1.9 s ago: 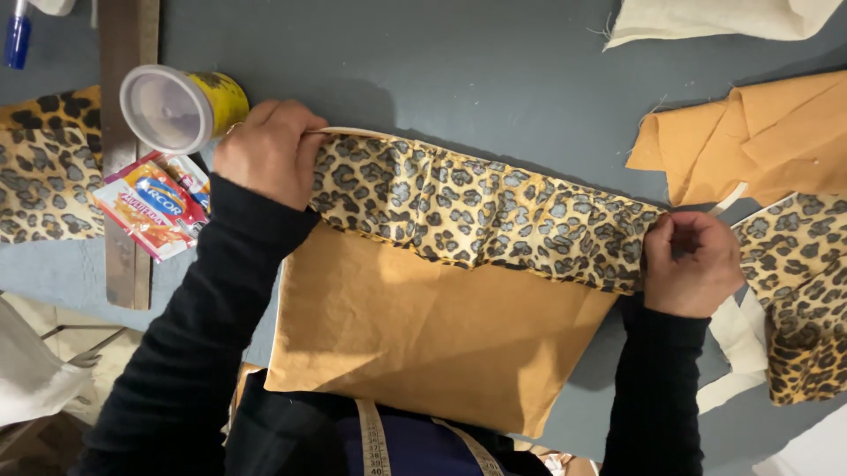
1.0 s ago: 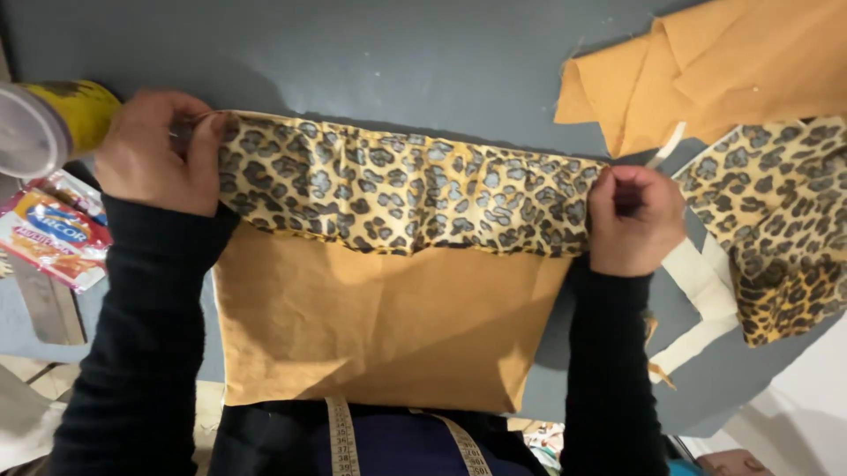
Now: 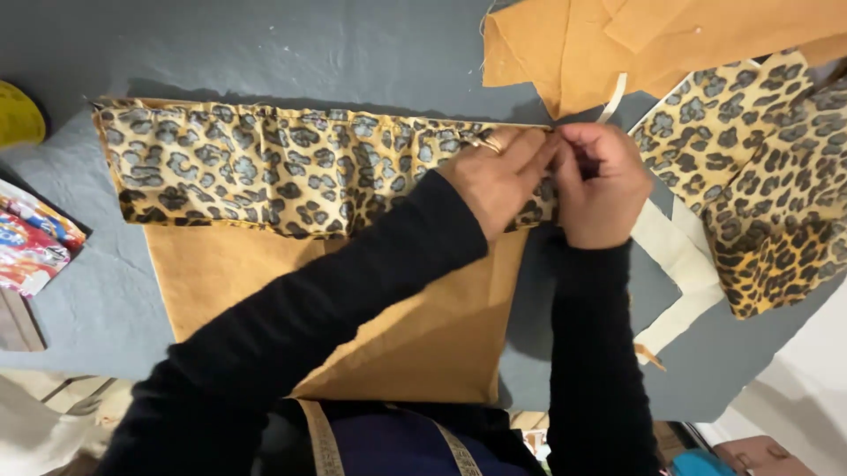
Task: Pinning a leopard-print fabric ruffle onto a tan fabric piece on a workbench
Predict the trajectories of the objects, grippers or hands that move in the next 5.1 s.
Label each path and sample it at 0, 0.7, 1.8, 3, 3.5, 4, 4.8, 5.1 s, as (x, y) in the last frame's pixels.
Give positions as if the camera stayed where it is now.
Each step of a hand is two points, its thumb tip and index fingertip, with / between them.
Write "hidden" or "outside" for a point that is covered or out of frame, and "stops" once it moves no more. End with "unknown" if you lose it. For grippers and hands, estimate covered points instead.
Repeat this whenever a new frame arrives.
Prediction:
leopard-print fabric ruffle strip: (331, 169) (328, 174) (323, 172) (299, 177) (360, 148) (384, 152) (292, 177) (304, 178)
left hand: (541, 160)/(554, 141) (525, 162)/(543, 140) (523, 158)/(542, 136) (510, 185)/(529, 147) (539, 191)/(561, 173) (550, 189)/(539, 201) (492, 182)/(507, 163) (518, 178)/(532, 161)
right hand: (559, 139)/(565, 130) (542, 190)/(550, 187) (556, 144)/(562, 137) (512, 130)/(517, 115) outside outside (556, 170)/(571, 156) (572, 186)/(567, 179)

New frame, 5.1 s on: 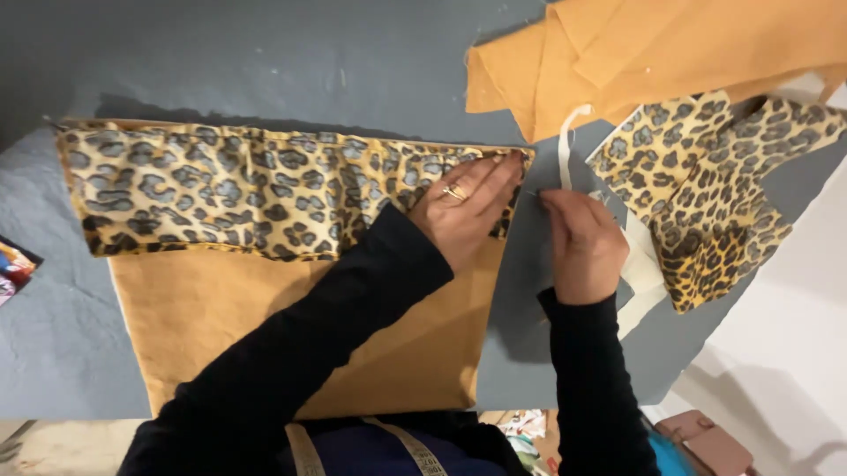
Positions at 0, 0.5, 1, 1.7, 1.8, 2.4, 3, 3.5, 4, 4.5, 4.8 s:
sewing pin: (537, 193) (526, 164) (546, 156) (527, 152) (526, 153) (538, 149) (527, 158) (536, 170) (528, 169) (533, 175) (529, 181)
left hand: (509, 191)/(521, 176) (512, 186)/(522, 170) (512, 155)/(513, 161) (513, 160)/(515, 156) (511, 158)/(515, 154) (512, 161)/(517, 157) (509, 146)/(516, 135) (521, 169)/(510, 167) (511, 168)/(500, 168) (509, 168)/(500, 170) (506, 160)/(504, 169)
right hand: (550, 198)/(546, 191) (538, 164)/(537, 162) (559, 158)/(561, 157) (529, 155)/(537, 156) (534, 153)/(541, 155) (547, 152)/(553, 153) (532, 163)/(540, 162) (543, 175)/(550, 163) (538, 170)/(543, 163) (553, 178)/(546, 180) (547, 173)/(540, 174)

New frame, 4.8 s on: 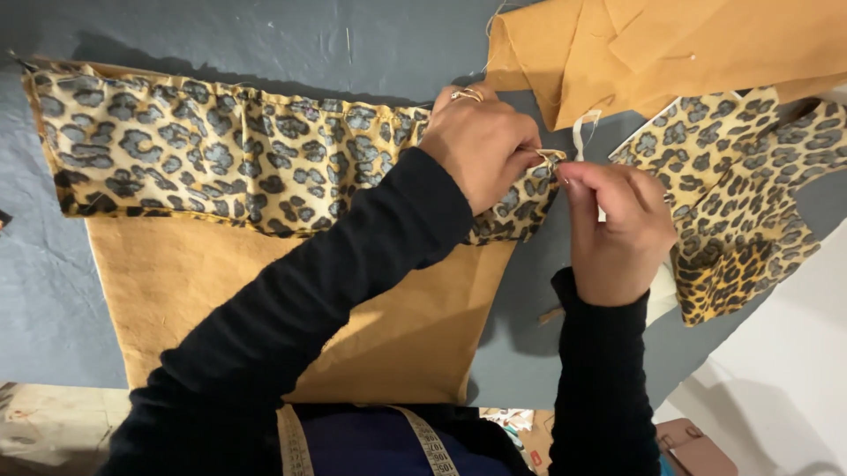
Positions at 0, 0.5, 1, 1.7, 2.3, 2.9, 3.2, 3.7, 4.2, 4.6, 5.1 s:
leopard-print fabric ruffle strip: (288, 164) (283, 163) (287, 161) (288, 162) (305, 158) (298, 157) (306, 164) (298, 161) (298, 162) (303, 158) (281, 163)
tan rectangular fabric panel: (294, 275) (292, 276) (295, 277) (298, 276) (308, 287) (308, 290) stops
sewing pin: (556, 175) (539, 163) (546, 168) (538, 177) (550, 164) (550, 164) hidden hidden hidden hidden hidden
left hand: (530, 150)/(526, 160) (537, 161)/(524, 160) (530, 163)/(526, 160) (529, 176)/(531, 157) (461, 136)/(451, 138) (442, 121)/(448, 118) (384, 152)/(377, 130) (356, 225)/(361, 219) (333, 224)/(338, 230) (428, 246)/(416, 155) (435, 264)/(397, 156)
right hand: (575, 168)/(568, 168) (556, 160)/(553, 162) (555, 159)/(558, 164) (542, 177)/(564, 137) (464, 216)/(467, 187) (459, 204)/(457, 175) (457, 175)/(448, 146) (410, 188)/(424, 138) (413, 182)/(416, 139) (420, 182)/(425, 148) (407, 169)/(392, 133)

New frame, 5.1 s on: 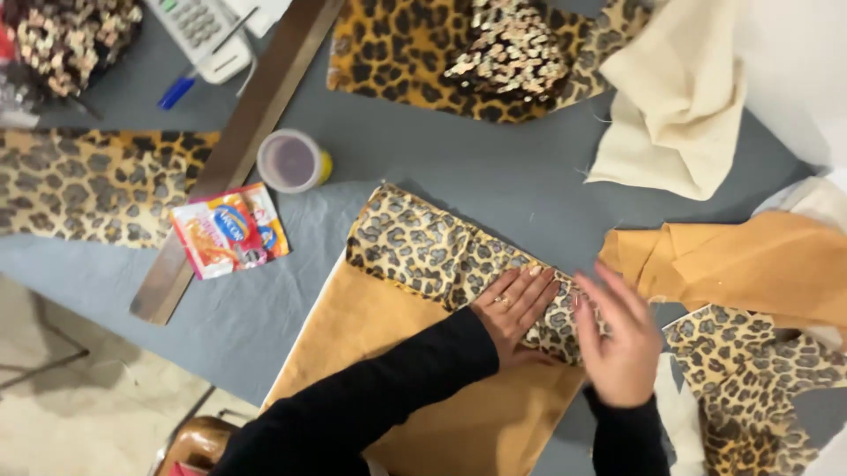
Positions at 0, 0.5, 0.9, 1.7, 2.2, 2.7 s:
leopard-print fabric ruffle strip: (470, 268) (475, 269) (465, 270) (491, 275) (499, 286) (498, 286)
tan rectangular fabric panel: (417, 364) (417, 364) (417, 364) (417, 364) (438, 372) (436, 372)
sewing pin: hidden hidden hidden (609, 286) (595, 304) (588, 301)
left hand: (556, 361)/(554, 285) (551, 358)/(554, 283) (547, 358)/(553, 287) (563, 279)/(562, 279) (549, 281)/(556, 269) (562, 282)/(552, 282)
right hand: (579, 295)/(575, 274) (538, 45)/(533, 34) (592, 73)/(588, 98) (628, 292)/(618, 292) (601, 305)/(602, 310) (599, 303)/(595, 306)

